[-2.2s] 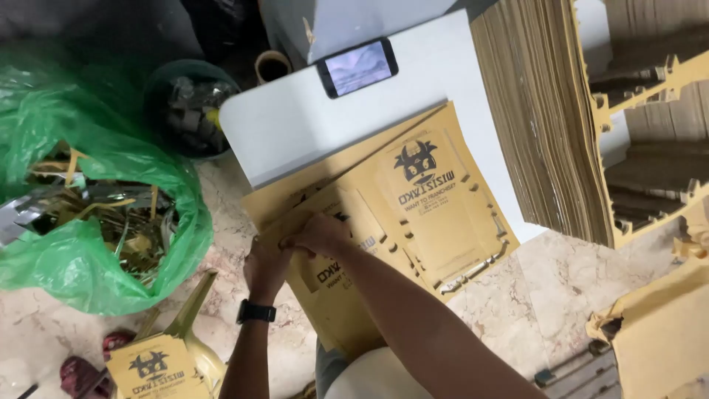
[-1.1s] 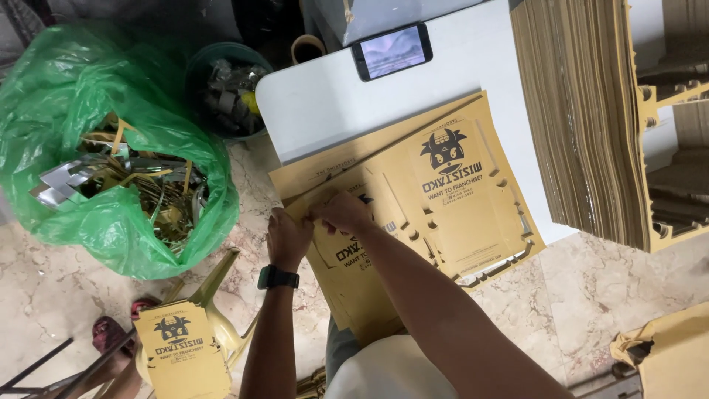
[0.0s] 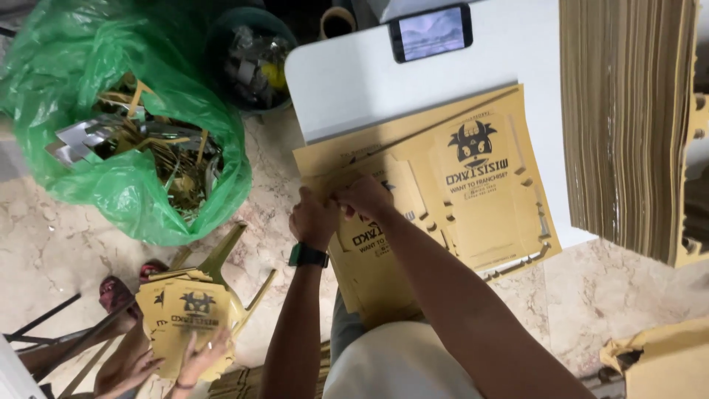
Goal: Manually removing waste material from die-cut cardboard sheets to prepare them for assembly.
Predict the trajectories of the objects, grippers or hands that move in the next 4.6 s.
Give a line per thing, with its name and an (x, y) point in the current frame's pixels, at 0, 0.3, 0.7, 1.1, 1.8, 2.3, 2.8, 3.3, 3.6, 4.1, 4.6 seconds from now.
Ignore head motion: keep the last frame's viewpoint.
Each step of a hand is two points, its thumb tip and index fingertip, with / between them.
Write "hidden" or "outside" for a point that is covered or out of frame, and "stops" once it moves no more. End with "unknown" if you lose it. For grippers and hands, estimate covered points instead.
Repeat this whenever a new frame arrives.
die-cut cardboard waste frame: (430, 206) (430, 206) (427, 206) (426, 205) (434, 208) (435, 208) (434, 203) (445, 200) (442, 205) (442, 216) (441, 214)
printed cardboard box blanks: (379, 237) (380, 238) (380, 237) (379, 235) (384, 238) (385, 240) (389, 238) (387, 237) (386, 233) (393, 240) (396, 243)
left hand: (331, 203)/(315, 199) (325, 194)/(325, 198) (325, 183)/(321, 192) (323, 187)/(322, 203) (352, 217)/(353, 212) (343, 215)/(346, 203) (327, 204)/(330, 225) (343, 240)/(347, 258) (350, 258)/(372, 284) (339, 282)/(324, 275) (371, 307)/(350, 299)
right hand: (338, 199)/(341, 209) (333, 200)/(339, 210) (326, 196)/(343, 212) (333, 194)/(345, 209) (350, 212)/(361, 191) (355, 222)/(368, 232) (347, 255)/(372, 266) (351, 255)/(375, 265) (354, 262)/(378, 253) (353, 261)/(378, 265) (382, 273)/(394, 282)

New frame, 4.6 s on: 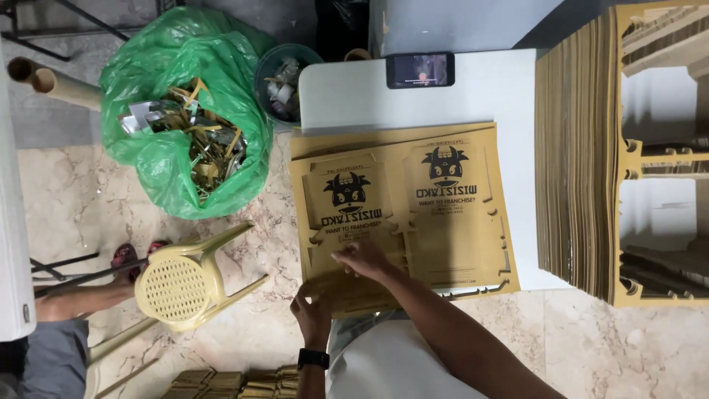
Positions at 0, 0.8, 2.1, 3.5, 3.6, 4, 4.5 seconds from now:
left hand: (325, 296)/(308, 285) (318, 281)/(313, 284) (314, 307)/(295, 310) (357, 299)/(367, 310) (365, 298)/(371, 305) (387, 292)/(385, 295) (392, 295)/(394, 304)
right hand: (334, 254)/(344, 266) (317, 289)/(337, 294) (313, 285)/(333, 289) (376, 296)/(338, 257) (381, 292)/(343, 257) (396, 292)/(349, 261) (401, 289)/(352, 259)

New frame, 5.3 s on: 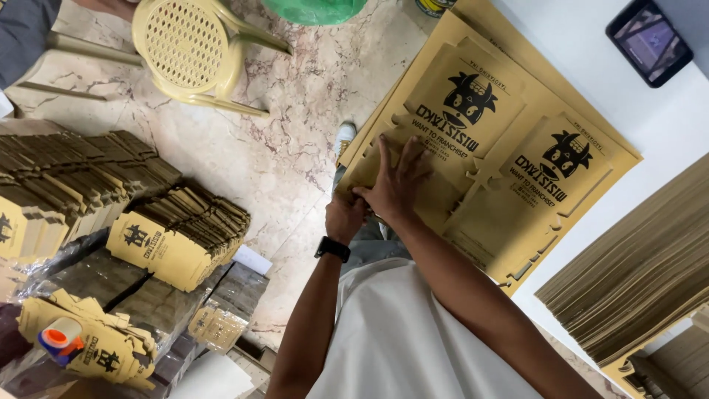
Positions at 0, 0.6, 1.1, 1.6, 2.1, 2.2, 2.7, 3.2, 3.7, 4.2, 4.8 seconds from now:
printed cardboard box blanks: (434, 139) (435, 139) (435, 145) (433, 146) (435, 143) (442, 144) (436, 144) (432, 146) (421, 147) (429, 141) (443, 144)
left hand: (366, 197)/(354, 202) (348, 195)/(345, 176) (366, 171)/(357, 170) (364, 176)/(355, 177) (365, 172)/(358, 177) (362, 182)/(348, 175) (360, 184)/(338, 191) (360, 190)/(353, 198) (362, 194)/(348, 198) (368, 183)/(352, 180) (426, 232)/(472, 184)
right hand: (354, 192)/(382, 137) (378, 179)/(393, 162) (363, 187)/(367, 203) (362, 184)/(366, 199) (368, 182)/(368, 193) (369, 180)/(372, 191) (358, 198)/(375, 214) (375, 181)/(366, 189) (363, 204)/(366, 207) (380, 192)/(374, 192) (430, 245)/(408, 242)

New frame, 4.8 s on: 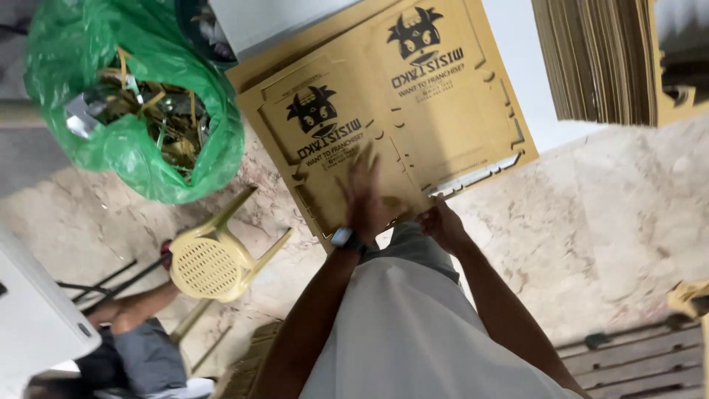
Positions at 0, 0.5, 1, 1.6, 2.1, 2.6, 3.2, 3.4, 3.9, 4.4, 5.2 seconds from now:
left hand: (406, 206)/(378, 150) (423, 206)/(386, 137) (404, 206)/(392, 141) (411, 200)/(387, 145) (308, 171)/(283, 139) (317, 176)/(295, 151) (290, 176)/(280, 149) (289, 157)/(283, 166) (304, 186)/(291, 155) (300, 181)/(294, 156) (287, 174)/(281, 150)
right hand: (438, 194)/(423, 211) (425, 193)/(410, 205) (418, 192)/(415, 204) (415, 197)/(415, 209) (417, 190)/(417, 199) stops

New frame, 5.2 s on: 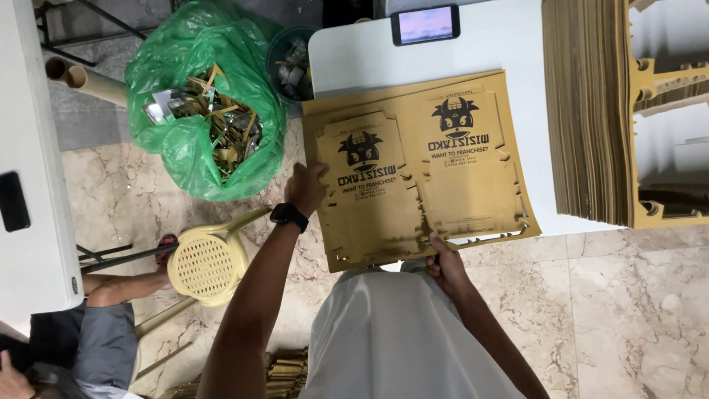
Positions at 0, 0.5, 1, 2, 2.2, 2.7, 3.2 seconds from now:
die-cut cardboard waste frame: (417, 173) (417, 174) (420, 170) (421, 168) (423, 165) (455, 123) (449, 113)
left hand: (325, 190)/(326, 170) (327, 198)/(328, 181) (325, 202)/(330, 181) (330, 192)/(334, 174) (328, 180)/(333, 159) (296, 172)/(320, 133) (262, 158)/(281, 131)
right hand: (430, 231)/(427, 247) (440, 268)/(442, 285) (501, 138)/(514, 142) (517, 164)/(501, 148) (533, 158)/(517, 144) (646, 121)/(630, 82) (630, 115)/(625, 80)

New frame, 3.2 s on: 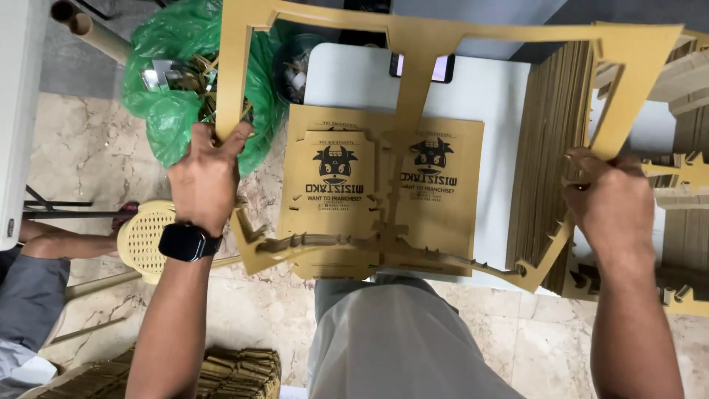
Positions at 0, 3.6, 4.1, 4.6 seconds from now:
die-cut cardboard waste frame: (408, 144) (663, 171) (659, 179) (668, 176)
right hand: (571, 188)/(571, 155) (657, 298)/(683, 294) (635, 305)/(661, 299) (642, 304)/(671, 296)

